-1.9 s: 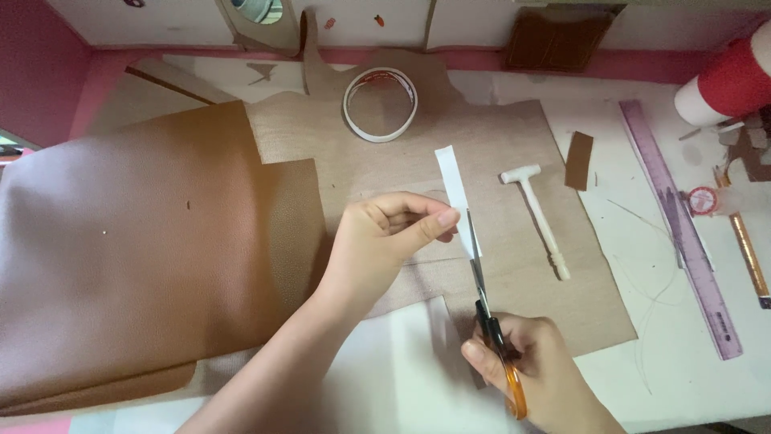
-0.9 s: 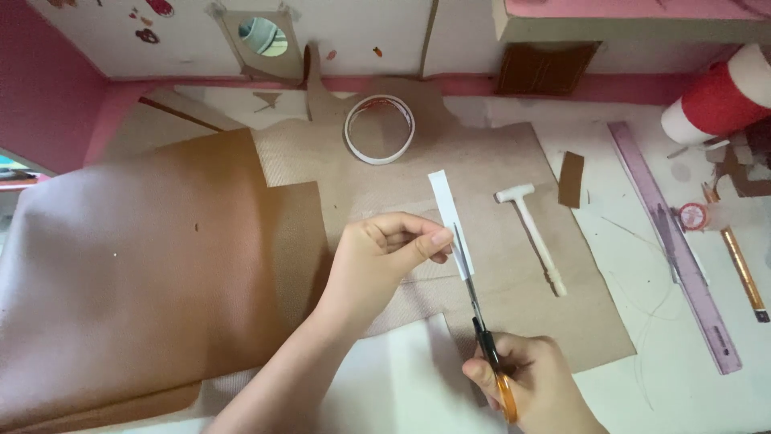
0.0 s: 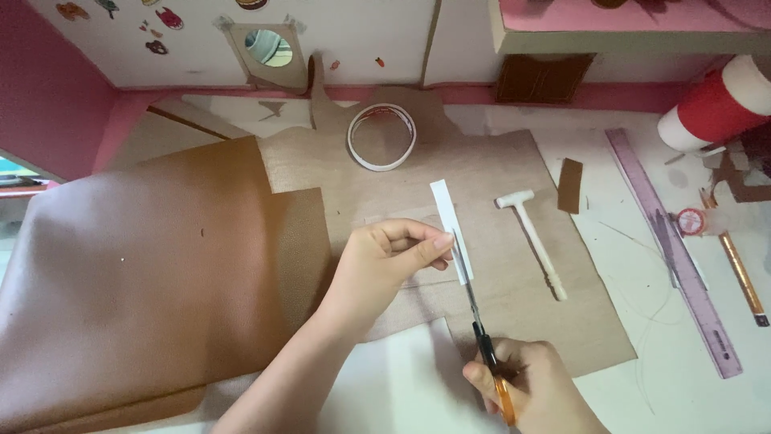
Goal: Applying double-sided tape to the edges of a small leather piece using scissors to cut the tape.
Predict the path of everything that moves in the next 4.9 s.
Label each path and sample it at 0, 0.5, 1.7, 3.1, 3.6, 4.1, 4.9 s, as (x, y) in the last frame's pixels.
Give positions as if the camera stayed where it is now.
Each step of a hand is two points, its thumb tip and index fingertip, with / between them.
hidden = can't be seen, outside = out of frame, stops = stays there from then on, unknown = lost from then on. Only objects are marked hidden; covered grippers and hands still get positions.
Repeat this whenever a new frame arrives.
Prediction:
orange and black scissors: (478, 325) (502, 325) (484, 320) (470, 311) (469, 315) (471, 317) (519, 288)
long white tape strip: (452, 231) (448, 231) (469, 256) (469, 257) (469, 259) (470, 260) (437, 210)
left hand: (450, 242)/(447, 249) (444, 239)/(445, 245) (466, 265)/(465, 270) (467, 274)/(464, 277) (467, 278)/(462, 279) (467, 276)/(463, 277) (425, 220)/(438, 228)
right hand: (463, 362)/(493, 400) (487, 357)/(493, 395) (467, 345)/(490, 400) (464, 336)/(480, 377) (464, 344)/(466, 372) (454, 339)/(473, 383) (530, 335)/(561, 306)

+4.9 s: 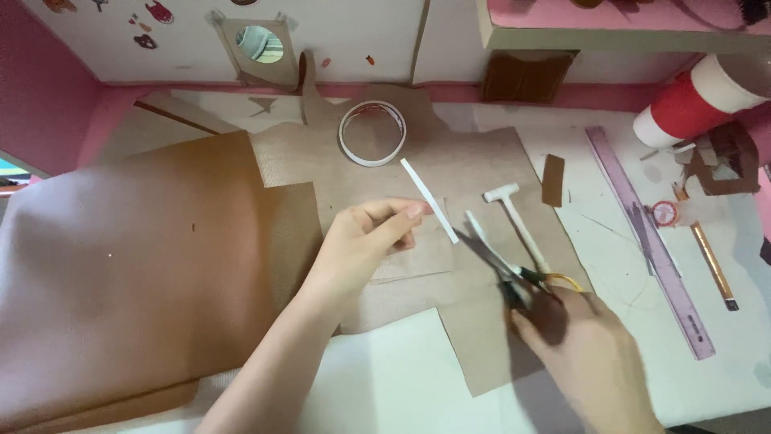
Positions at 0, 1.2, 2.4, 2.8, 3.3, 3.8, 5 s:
orange and black scissors: (508, 272) (552, 291) stops
long white tape strip: (429, 200) (403, 265) stops
left hand: (418, 209)/(430, 218) (372, 249)/(378, 251) (365, 281)/(365, 288) (360, 282)/(364, 291) (362, 280)/(365, 289) (364, 280)/(367, 290) (369, 268)/(356, 286)
right hand: (518, 323)/(547, 294) (452, 253)/(445, 270) (437, 269)/(445, 271) (436, 271)/(444, 274) (433, 273)/(444, 276) (430, 275)/(444, 276) (430, 258)/(451, 270)

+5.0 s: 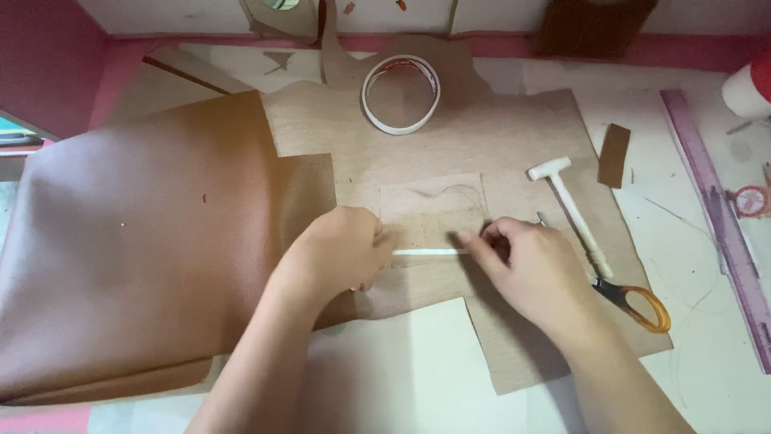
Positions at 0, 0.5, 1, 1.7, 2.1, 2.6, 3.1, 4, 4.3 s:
orange and black scissors: (604, 287) (604, 287) (582, 285) (576, 306) (539, 318) (559, 309) (565, 323) (555, 321) (563, 325)
long white tape strip: (425, 252) (431, 251) (445, 263) stops
short white tape strip: hidden (589, 277) (572, 268) (541, 272) (515, 301) (511, 238) (499, 262) (485, 275) hidden
short white tape strip: hidden hidden hidden hidden hidden hidden hidden (497, 238) (513, 242)
left hand: (390, 246)/(376, 264) (406, 262)/(370, 265) (416, 211)/(386, 259) (462, 239)/(473, 230) (497, 292)/(498, 287) (492, 264)/(493, 252) (486, 263)/(487, 264) (486, 265)/(490, 267) (464, 228)/(476, 216)
right hand: (459, 238)/(482, 253) (450, 254)/(481, 255) (605, 330)/(626, 307) (602, 368)/(626, 311) (567, 371)/(590, 317) (581, 371)/(594, 329) (579, 375)/(588, 383) (563, 375)/(591, 389) (573, 380)/(602, 377)

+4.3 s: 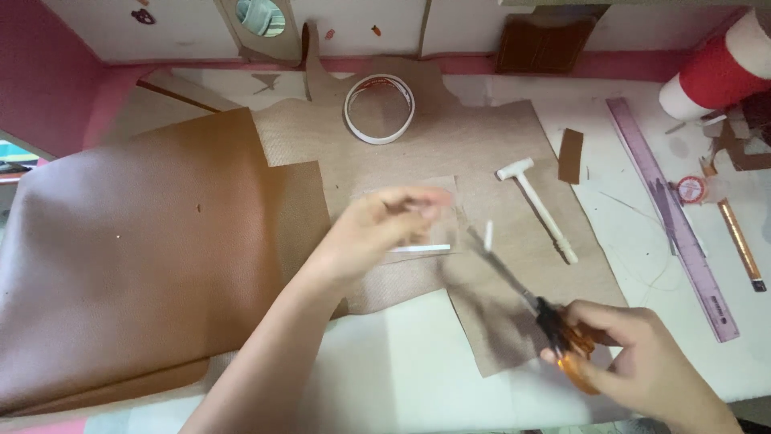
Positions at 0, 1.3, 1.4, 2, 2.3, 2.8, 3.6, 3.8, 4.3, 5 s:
orange and black scissors: (537, 306) (549, 310) (583, 291) (606, 254) stops
short white tape strip: hidden (437, 209) (437, 203) (472, 246) (466, 246) (454, 212) (452, 226) stops
short white tape strip: (488, 235) (401, 138) (399, 139) (459, 165) (457, 163) (400, 166) (421, 171) (426, 165) (435, 170) (440, 172)
left hand: (440, 217)/(451, 207) (435, 214)/(397, 134) (432, 202)/(393, 133) (461, 243)/(465, 249) (457, 243)/(455, 169) (419, 207)/(407, 157) (429, 227)/(422, 175) (432, 225)/(420, 173) (450, 238)/(429, 177) (451, 244)/(434, 178)
right hand: (549, 356)/(574, 351) (570, 352)/(573, 322) (597, 338)/(601, 311) (543, 264)/(540, 253) (477, 226)/(477, 230) (464, 188)/(459, 195) (455, 206)/(453, 212) stops

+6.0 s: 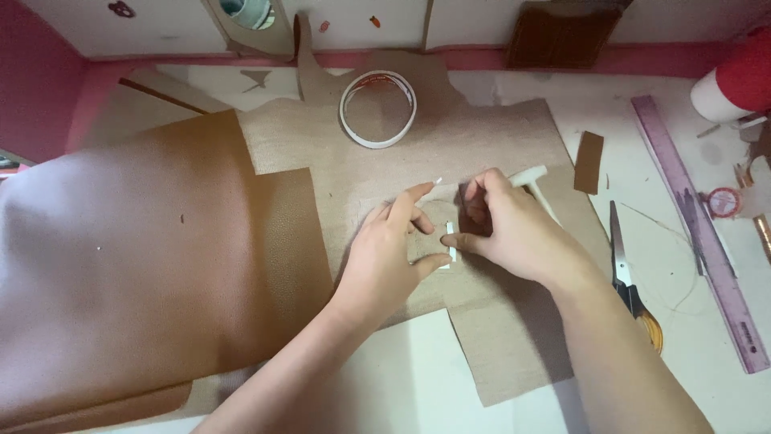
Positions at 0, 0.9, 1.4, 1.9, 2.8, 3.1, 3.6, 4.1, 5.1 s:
short white tape strip: (452, 241) (452, 238) (453, 240) (453, 243) (454, 246) (453, 247) (454, 246) (475, 276) (475, 276)
short white tape strip: (437, 182) (426, 156) (426, 158) (427, 162) (427, 164) (428, 165) (430, 165) (433, 213) (457, 182)
left hand: (443, 263)/(430, 189) (429, 252)/(418, 165) (428, 252)/(417, 166) (429, 252)/(419, 172) (428, 252)/(418, 175) (429, 252)/(420, 175) (430, 251)/(422, 173) (423, 205)/(437, 197) (379, 231)/(377, 209)
right hand: (449, 241)/(468, 205) (453, 260)/(465, 206) (450, 255)/(467, 203) (455, 219)/(464, 204) (459, 228)/(459, 225) (454, 226)/(458, 220) (449, 233)/(459, 213) (454, 193)/(452, 183) (484, 170)/(482, 177)

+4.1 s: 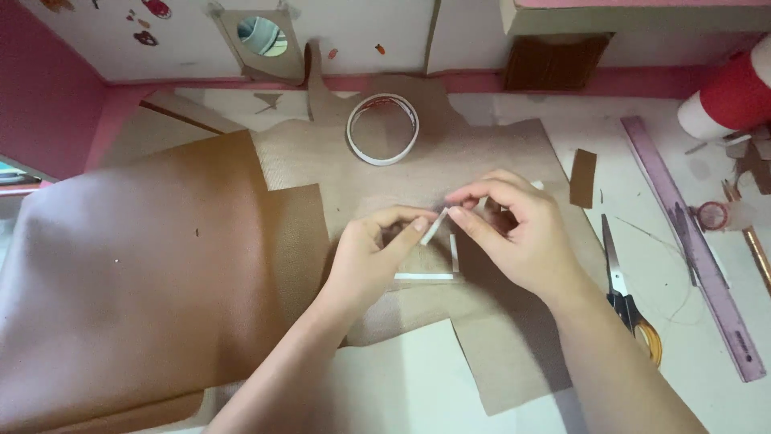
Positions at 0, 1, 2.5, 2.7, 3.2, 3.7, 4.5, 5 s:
short white tape strip: (434, 227) (456, 197) (398, 239) (400, 242) (401, 242) (401, 243) (400, 248) (400, 239)
small tan leather piece: (424, 258) (414, 257) (437, 267) stops
left hand: (424, 218)/(438, 212) (382, 245)/(380, 223) (387, 246)/(390, 236) (388, 248)/(391, 242) (388, 248)/(394, 244) (386, 252)/(393, 249) (385, 260)/(380, 248) (409, 247)/(391, 213)
right hand: (454, 207)/(451, 198) (481, 186)/(480, 193) (409, 226)/(411, 222) (408, 230)/(414, 223) (409, 233)/(416, 227) (408, 233)/(415, 228) (400, 235)/(424, 218) (518, 148)/(545, 153)

